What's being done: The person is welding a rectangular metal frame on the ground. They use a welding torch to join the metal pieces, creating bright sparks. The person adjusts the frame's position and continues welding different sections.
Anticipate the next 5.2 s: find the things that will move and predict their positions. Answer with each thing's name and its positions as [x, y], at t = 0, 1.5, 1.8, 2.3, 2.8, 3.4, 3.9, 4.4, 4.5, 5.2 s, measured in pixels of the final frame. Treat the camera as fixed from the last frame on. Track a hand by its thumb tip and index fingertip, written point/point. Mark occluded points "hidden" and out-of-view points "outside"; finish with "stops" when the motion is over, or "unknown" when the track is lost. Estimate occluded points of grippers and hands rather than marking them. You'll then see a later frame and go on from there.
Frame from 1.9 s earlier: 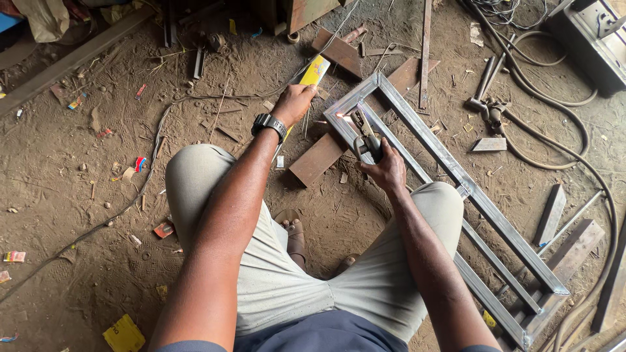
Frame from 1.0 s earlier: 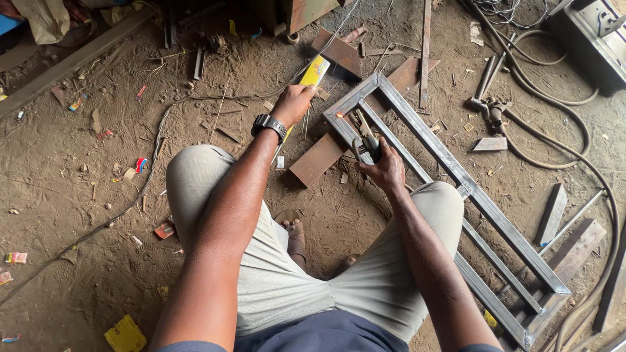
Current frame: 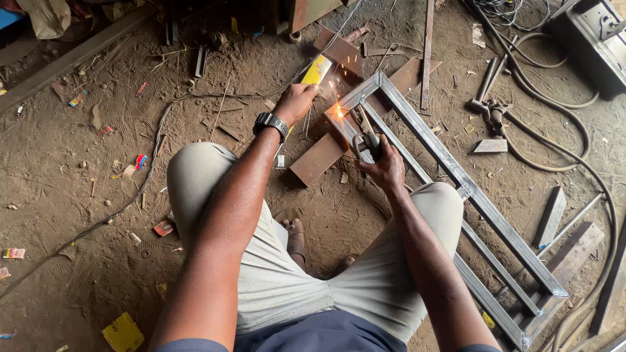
welding electrode holder with cable: [367, 140] [360, 140] [360, 141] [361, 141] [362, 142] [364, 136] [360, 138] [356, 139] stops
right hand: [359, 165]/[385, 136] [355, 166]/[381, 134] [353, 166]/[381, 134] [353, 167]/[379, 136] [353, 166]/[379, 135] [354, 162]/[384, 132] [352, 163]/[378, 132] [350, 165]/[373, 134] stops

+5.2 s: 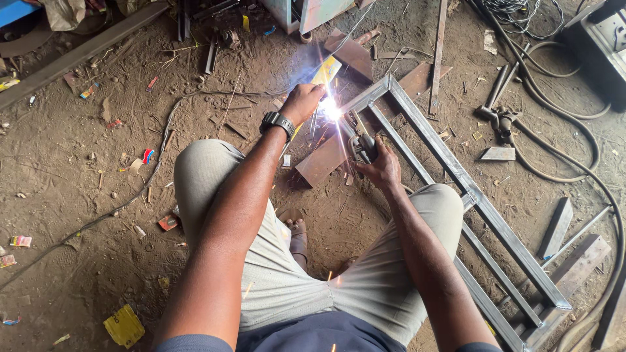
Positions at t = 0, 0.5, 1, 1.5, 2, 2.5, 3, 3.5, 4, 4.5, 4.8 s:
welding electrode holder with cable: [362, 143] [361, 141] [361, 141] [363, 142] [362, 140] [364, 143] [406, 130] outside outside hidden hidden
bunch of thin welding rods: [314, 127] [314, 126] [315, 125] [314, 126] [314, 125] [315, 120] [325, 125] [339, 135] [339, 129] [340, 124] [363, 107]
left hand: [327, 82]/[322, 95] [327, 81]/[322, 98] [326, 82]/[324, 96] [325, 83]/[321, 97] [326, 82]/[322, 96] [323, 81]/[324, 94] [324, 74]/[327, 93] [383, 69]/[370, 93] [422, 128]/[407, 136] [404, 182]/[399, 178] [417, 170]/[413, 170]
right hand: [355, 167]/[378, 137] [354, 166]/[380, 134] [354, 167]/[379, 137] [354, 167]/[375, 142] [359, 165]/[380, 135] [356, 168]/[380, 136] [386, 157]/[425, 130] [603, 277]/outside outside outside outside

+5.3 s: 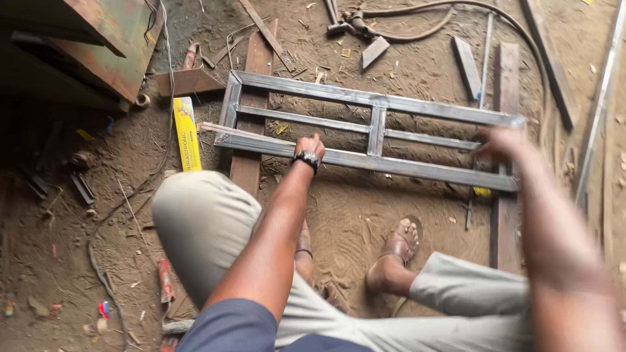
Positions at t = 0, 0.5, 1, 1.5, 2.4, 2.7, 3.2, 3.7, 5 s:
bunch of thin welding rods: [249, 137] [249, 149] [238, 125] [239, 57] [251, 92] [255, 81] hidden hidden hidden
left hand: [319, 143]/[317, 139] [316, 142]/[312, 148] [312, 149]/[310, 140] [311, 108]/[305, 98] [317, 105]/[318, 86] [335, 90]/[334, 63] outside/[263, 13] outside unknown
right hand: [470, 153]/[473, 130] [421, 178]/[422, 159] [433, 175]/[435, 162] [448, 126]/[455, 119] [403, 166]/[420, 147] [453, 127]/[462, 110] [510, 284]/[518, 277] [468, 282]/[476, 275] [470, 76]/[478, 30]

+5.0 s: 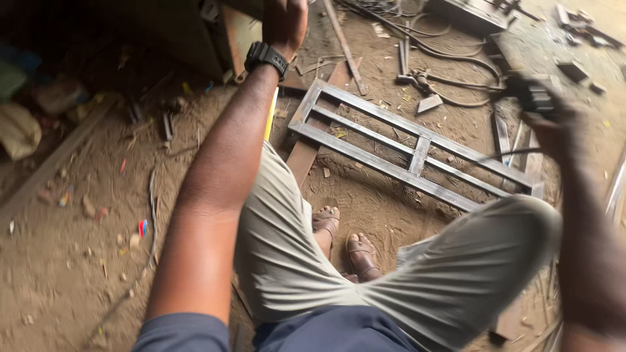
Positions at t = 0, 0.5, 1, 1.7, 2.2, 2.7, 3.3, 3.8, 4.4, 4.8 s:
welding electrode holder with cable: [533, 96] [383, 93] [350, 92] [338, 87] stops
right hand: [521, 116]/[536, 83] [394, 104]/[391, 84] [344, 116]/[358, 86] [333, 108]/[346, 80] [330, 108]/[346, 79] [331, 110]/[347, 81] [330, 110]/[345, 81] [331, 108]/[344, 81] [329, 110]/[345, 81] [330, 108]/[338, 88]

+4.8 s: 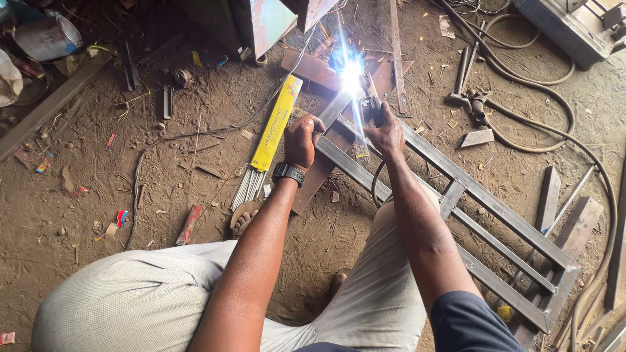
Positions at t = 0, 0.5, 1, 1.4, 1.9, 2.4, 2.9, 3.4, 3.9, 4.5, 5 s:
right hand: [358, 128]/[375, 104] [361, 130]/[383, 103] [360, 129]/[386, 99] [360, 129]/[385, 99] [360, 131]/[383, 103] [360, 128]/[389, 99] [362, 132]/[384, 102] [359, 130]/[382, 103] [361, 131]/[388, 101] [360, 131]/[385, 104] [358, 129]/[389, 101]

